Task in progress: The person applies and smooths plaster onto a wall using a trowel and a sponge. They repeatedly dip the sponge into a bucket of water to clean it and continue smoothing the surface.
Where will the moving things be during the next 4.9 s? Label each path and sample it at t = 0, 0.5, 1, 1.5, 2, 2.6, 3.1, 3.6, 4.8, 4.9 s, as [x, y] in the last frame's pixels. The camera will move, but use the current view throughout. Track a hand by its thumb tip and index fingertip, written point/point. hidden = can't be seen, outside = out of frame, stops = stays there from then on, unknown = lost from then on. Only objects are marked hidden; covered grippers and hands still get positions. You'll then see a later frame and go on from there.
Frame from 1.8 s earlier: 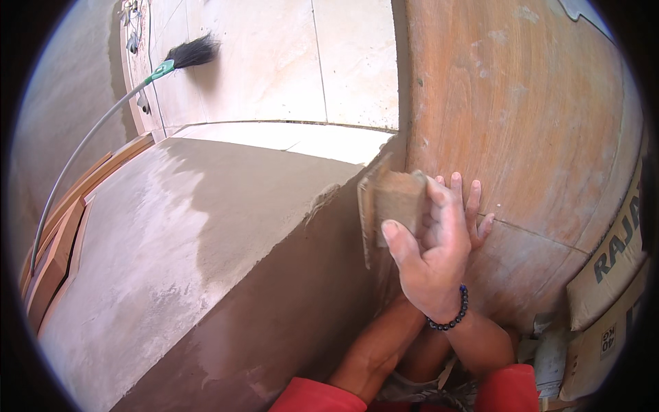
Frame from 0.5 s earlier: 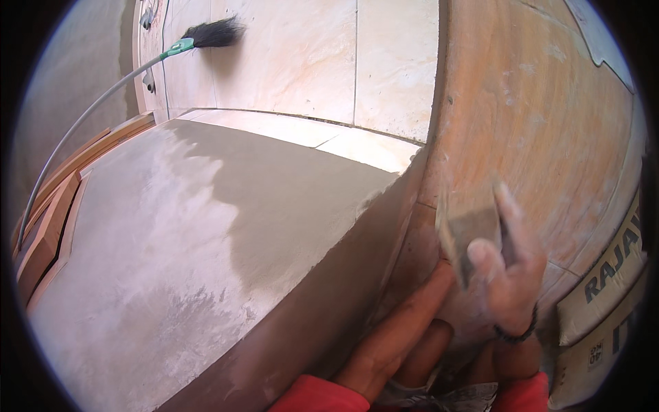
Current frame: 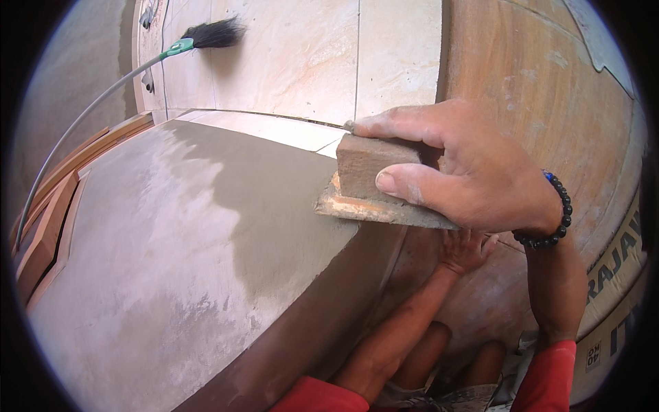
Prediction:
small wooden plastering float: [371, 181] [442, 129] [404, 209] [387, 256] [376, 296] [372, 251] [395, 247] [429, 164] [432, 209] [431, 207]
right hand: [395, 182]/[371, 132] [458, 135]/[451, 104] [394, 232]/[427, 192] [384, 277]/[414, 233] [379, 310]/[411, 259] [366, 290]/[408, 237] [401, 267]/[428, 221] [442, 157]/[431, 126] [435, 223]/[453, 184] [429, 221]/[451, 181]

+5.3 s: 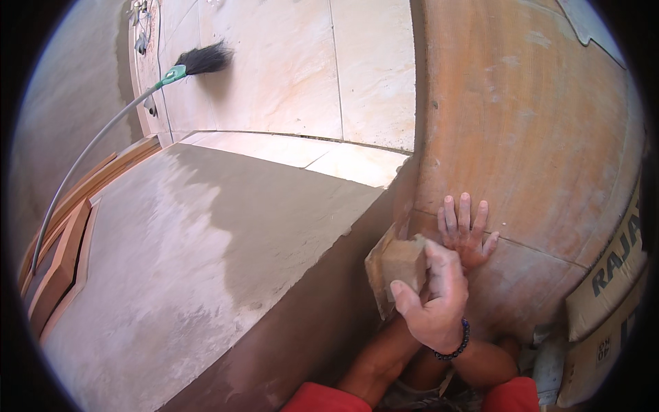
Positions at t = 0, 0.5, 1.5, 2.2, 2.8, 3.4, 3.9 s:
small wooden plastering float: [395, 269] [379, 270] [372, 298] [432, 200] [397, 218] [377, 295] [415, 291]
right hand: [389, 283]/[417, 238] [370, 299]/[409, 241] [366, 313]/[402, 271] [430, 211]/[457, 174] [389, 248]/[422, 203] [376, 313]/[403, 268] [420, 306]/[441, 255]

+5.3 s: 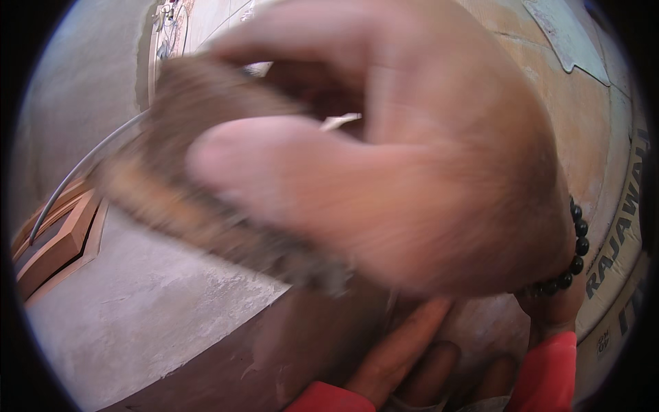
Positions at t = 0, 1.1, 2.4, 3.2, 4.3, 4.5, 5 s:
small wooden plastering float: [201, 165] [375, 299] [383, 186] [279, 251] [431, 233] [392, 223] [372, 257]
right hand: [370, 173]/[356, 90] [366, 327]/[403, 273] [400, 184]/[364, 161] [314, 229]/[261, 207] [428, 243]/[451, 208] [394, 242]/[419, 205] [377, 269]/[405, 228]

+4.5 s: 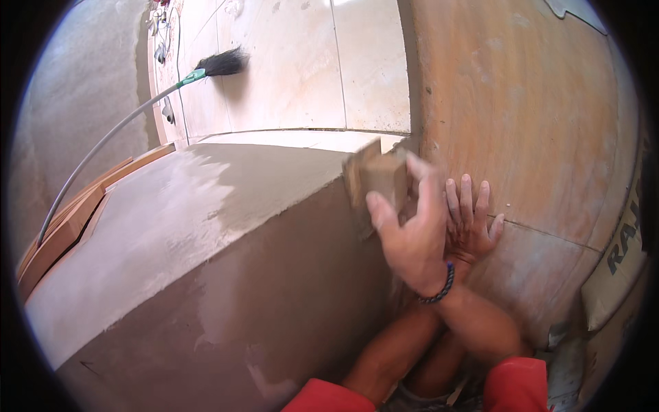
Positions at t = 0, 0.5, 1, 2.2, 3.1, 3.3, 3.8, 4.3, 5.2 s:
small wooden plastering float: [375, 185] [349, 222] [353, 270] [401, 172] [387, 186] [382, 308] outside [568, 393] [579, 380]
right hand: [378, 206]/[405, 164] [358, 236]/[384, 186] [360, 271]/[373, 223] [405, 172]/[424, 139] [395, 198]/[419, 163] [393, 305]/[409, 267] outside/[512, 393] [567, 396]/[579, 391] [578, 387]/[587, 379]

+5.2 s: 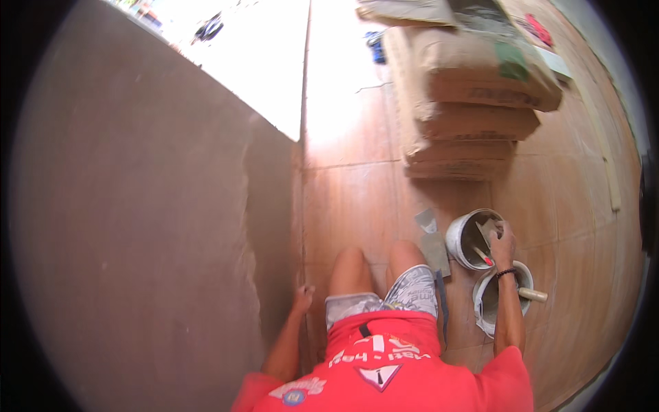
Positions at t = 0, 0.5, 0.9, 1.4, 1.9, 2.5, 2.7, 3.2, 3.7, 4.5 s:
small wooden plastering float: [489, 233] [489, 246] [512, 250] [432, 205] [314, 123] [295, 124] [285, 118] [271, 128] [272, 128] [301, 124]
left hand: [315, 287]/[313, 287] [340, 263]/[337, 260] [346, 235]/[334, 234] [357, 180]/[342, 164] [348, 163]/[331, 152] [356, 174]/[343, 166] [360, 180]/[349, 175] [360, 177]/[347, 170] [359, 176]/[345, 167] [355, 170]/[339, 158]
right hand: [494, 235]/[498, 228] [496, 242]/[497, 234] [515, 248]/[517, 240] [443, 200]/[427, 194] [317, 121]/[316, 117] [300, 121]/[294, 120] [292, 117]/[284, 115] [280, 128]/[269, 124] [279, 127]/[270, 126] [302, 123]/[302, 120]

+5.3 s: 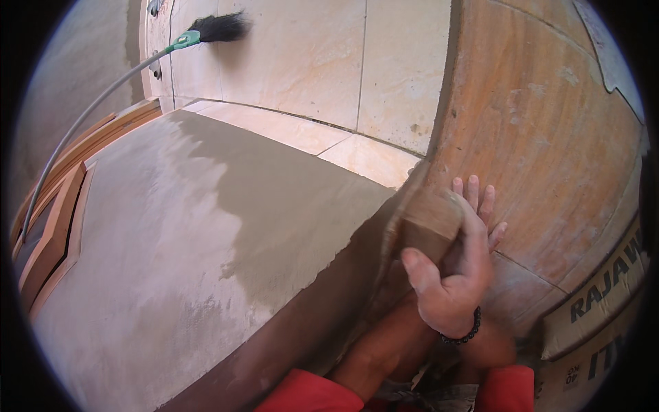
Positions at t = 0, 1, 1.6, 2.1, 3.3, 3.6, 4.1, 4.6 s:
small wooden plastering float: [424, 225] [417, 174] [397, 202] [154, 274] [367, 286] [343, 276] [429, 162] [287, 281]
left hand: [500, 223]/[488, 185] [500, 232]/[493, 210] [498, 234]/[488, 202] [500, 220]/[490, 184] [496, 220]/[483, 182] [503, 220]/[489, 182] [505, 218]/[487, 179] [508, 218]/[489, 172]
right hand: [399, 259]/[431, 202] [450, 201]/[430, 122] [407, 202]/[398, 165] [237, 362]/[222, 111] [372, 298]/[386, 261] [355, 302]/[366, 269] [433, 160]/[433, 123] [309, 303]/[291, 229]

